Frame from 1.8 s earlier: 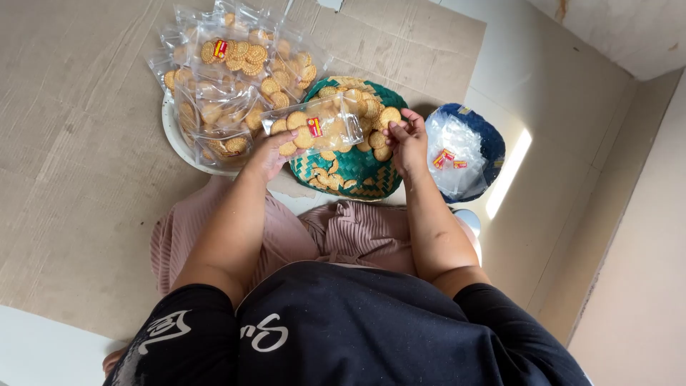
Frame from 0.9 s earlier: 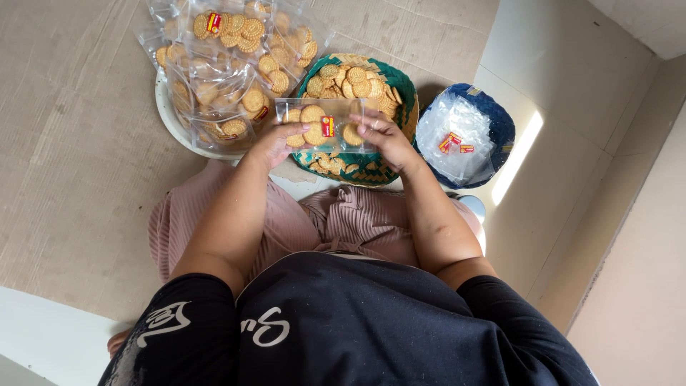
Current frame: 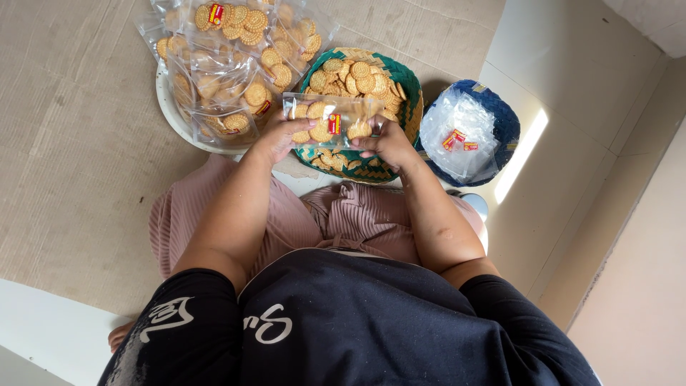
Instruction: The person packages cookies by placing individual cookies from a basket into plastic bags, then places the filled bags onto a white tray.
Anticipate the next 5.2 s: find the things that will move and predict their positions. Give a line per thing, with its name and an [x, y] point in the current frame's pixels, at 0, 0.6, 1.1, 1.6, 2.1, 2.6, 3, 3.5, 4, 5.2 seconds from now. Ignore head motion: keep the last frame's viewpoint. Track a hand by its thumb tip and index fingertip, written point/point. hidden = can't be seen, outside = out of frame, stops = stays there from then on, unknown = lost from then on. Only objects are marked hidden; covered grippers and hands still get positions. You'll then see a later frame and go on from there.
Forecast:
clear zip bag with red label: [330, 122] [334, 125] [335, 127] [338, 126] [342, 140] [340, 151] [307, 84] [296, 82] [326, 104] [341, 128]
round golden cookie: [359, 131] [349, 125] [350, 126] [349, 119] [349, 129] [339, 143] [300, 87] [291, 84] [315, 103] [330, 131]
left hand: [315, 124]/[312, 105] [318, 129]/[315, 112] [321, 130]/[318, 112] [329, 131]/[322, 118] [309, 108]/[328, 125] [337, 158]/[337, 147] [310, 105]/[307, 89] [304, 102]/[297, 87] [328, 125]/[324, 102] [329, 151]/[337, 132]
right hand: [353, 141]/[360, 128] [361, 130]/[361, 127] [359, 133]/[358, 132] [358, 125]/[364, 122] [363, 132]/[359, 121] [360, 137]/[358, 134] [389, 106]/[391, 104] [378, 138]/[389, 118] [379, 136]/[379, 121] [397, 96]/[408, 79]

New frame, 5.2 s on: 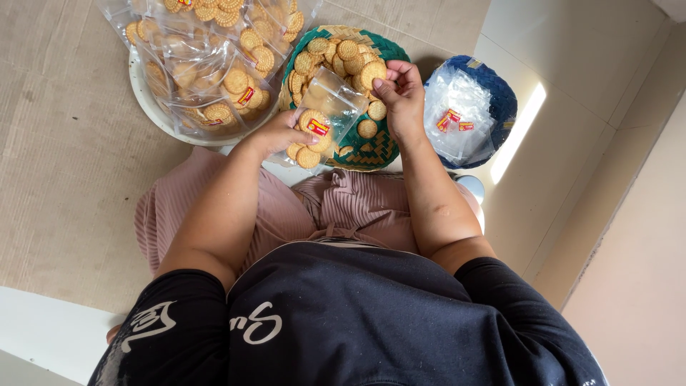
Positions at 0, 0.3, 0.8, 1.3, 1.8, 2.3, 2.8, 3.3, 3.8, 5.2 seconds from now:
clear zip bag with red label: [323, 119] [322, 122] [320, 133] [324, 133] [326, 136] [325, 137] [317, 117] [278, 84] [309, 115] [313, 140]
round golden cookie: [373, 75] [362, 84] [341, 126] [340, 132] [335, 141] [335, 141] [322, 123] [319, 123] [317, 123] [324, 144]
round golden cookie: hidden hidden hidden hidden hidden hidden hidden hidden [364, 114] [331, 123]
left hand: [311, 143]/[319, 123] [311, 147]/[321, 124] [316, 151]/[321, 127] [322, 150]/[327, 123] [326, 150]/[329, 125] [330, 150]/[329, 128] [315, 127]/[319, 109] [277, 95]/[280, 67] [308, 129]/[309, 104] [319, 152]/[322, 131]
right hand: [377, 83]/[388, 65] [365, 92]/[372, 75] [347, 121]/[340, 120] [343, 125]/[343, 119] [343, 137]/[343, 130] [346, 136]/[337, 127] [366, 88]/[367, 89] [363, 130]/[371, 114] [372, 110]/[368, 104] [340, 126]/[344, 119]

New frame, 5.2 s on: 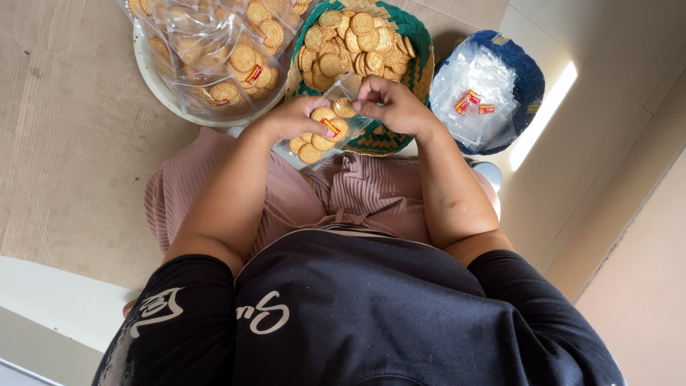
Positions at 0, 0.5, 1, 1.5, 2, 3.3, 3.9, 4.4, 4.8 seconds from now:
clear zip bag with red label: [326, 125] [328, 127] [326, 120] [289, 69] [284, 70] [330, 114] [326, 121] [325, 124] [326, 127]
round golden cookie: [337, 130] [338, 133] [337, 125] [302, 74] [298, 73] hidden hidden hidden hidden
round golden cookie: [344, 107] [340, 109] [330, 101] [276, 55] [272, 52] [325, 102] [324, 108] [326, 113] [328, 116]
pale cookie piece: hidden hidden hidden hidden hidden [367, 74] [353, 104] [350, 111] [347, 123]
left hand: [332, 137]/[335, 116] [331, 143]/[338, 118] [332, 116]/[338, 106] [286, 69]/[286, 58] [280, 66]/[283, 56] [328, 124]/[337, 102] [323, 128]/[333, 107] [325, 140]/[332, 115] [325, 141]/[333, 116]
right hand: [354, 110]/[358, 103] [354, 113]/[348, 101] [349, 94]/[350, 80] [338, 125]/[331, 106] [362, 105]/[360, 104] [372, 75]/[384, 63] [362, 100]/[357, 93] [365, 114]/[353, 102] [359, 117]/[352, 119]

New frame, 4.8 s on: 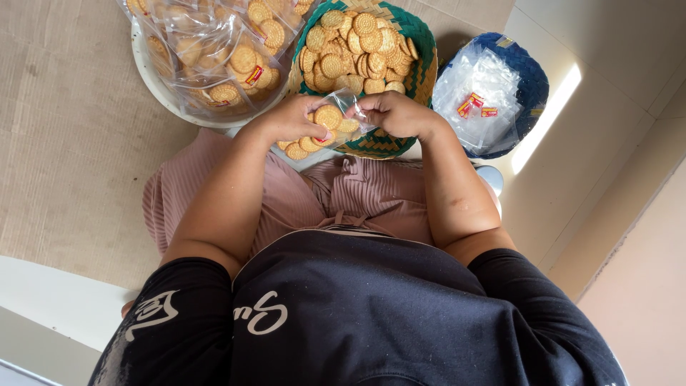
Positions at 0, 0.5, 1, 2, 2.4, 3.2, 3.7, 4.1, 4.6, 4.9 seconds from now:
round golden cookie: [328, 117] [330, 115] [327, 110] [329, 113] [329, 112] [331, 122] [330, 103] [329, 105] [327, 122] [328, 124]
left hand: [325, 142]/[333, 117] [332, 137]/[334, 117] [330, 129]/[330, 110] [333, 132]/[333, 109] [334, 130]/[334, 106] [332, 140]/[334, 116] [330, 123]/[337, 98] [337, 128]/[338, 100] [338, 139]/[339, 119] [332, 113]/[334, 108]
right hand: [360, 119]/[353, 120] [356, 122]/[350, 118] [364, 119]/[363, 115] [364, 121]/[360, 116] [367, 97]/[369, 102] [364, 128]/[356, 127] [371, 107]/[352, 106] [350, 113]/[351, 104] [347, 128]/[346, 121] [340, 112]/[354, 81]

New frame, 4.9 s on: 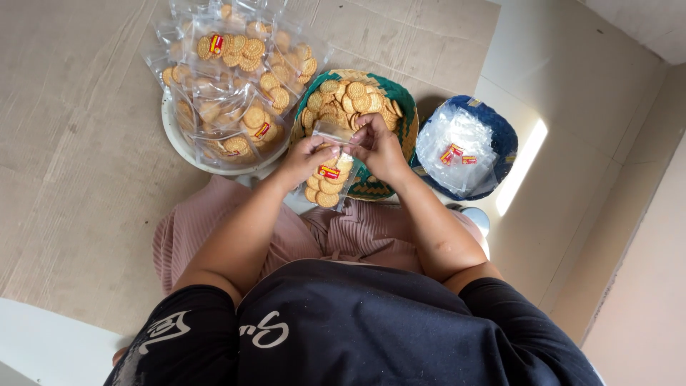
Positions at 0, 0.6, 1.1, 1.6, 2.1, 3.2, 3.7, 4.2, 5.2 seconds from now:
clear zip bag with red label: [329, 168] [345, 177] [348, 176] [346, 182] [352, 176] [349, 185] [352, 177] [350, 185] [344, 184]
round golden cookie: [333, 161] [335, 164] [338, 165] [337, 172] [341, 165] [339, 174] [342, 165] [341, 176] [337, 172]
pale cookie piece: [351, 160] [353, 163] [357, 162] [355, 169] [359, 162] [357, 172] [361, 163] [359, 173] [355, 171]
right hand: [344, 150]/[357, 124] [346, 150]/[350, 151] [354, 146]/[358, 149] [344, 157]/[350, 156] [355, 147]/[360, 147] [343, 159]/[349, 158] [360, 146]/[364, 148] [345, 161]/[348, 159] [346, 158]/[351, 158]

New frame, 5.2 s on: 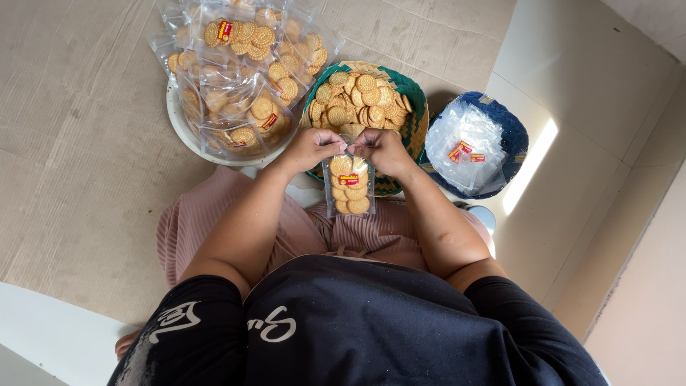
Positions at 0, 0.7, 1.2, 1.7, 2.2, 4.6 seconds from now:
clear zip bag with red label: [348, 178] [366, 168] [352, 118] [277, 54] [233, 46] [267, 42]
round golden cookie: [341, 166] [356, 158] [352, 106] [279, 34] [244, 30] [277, 24]
pale cookie piece: [359, 165] [370, 154] [367, 111] [293, 51] hidden hidden
left hand: [341, 150]/[346, 148] [336, 146]/[331, 151] [331, 148]/[324, 126] [246, 81]/[245, 65] [201, 64]/[198, 39] unknown
right hand: [351, 152]/[356, 152] [368, 132]/[375, 139] [387, 109]/[385, 114] [365, 129]/[361, 124] [360, 135]/[352, 135] [441, 159]/[453, 140]

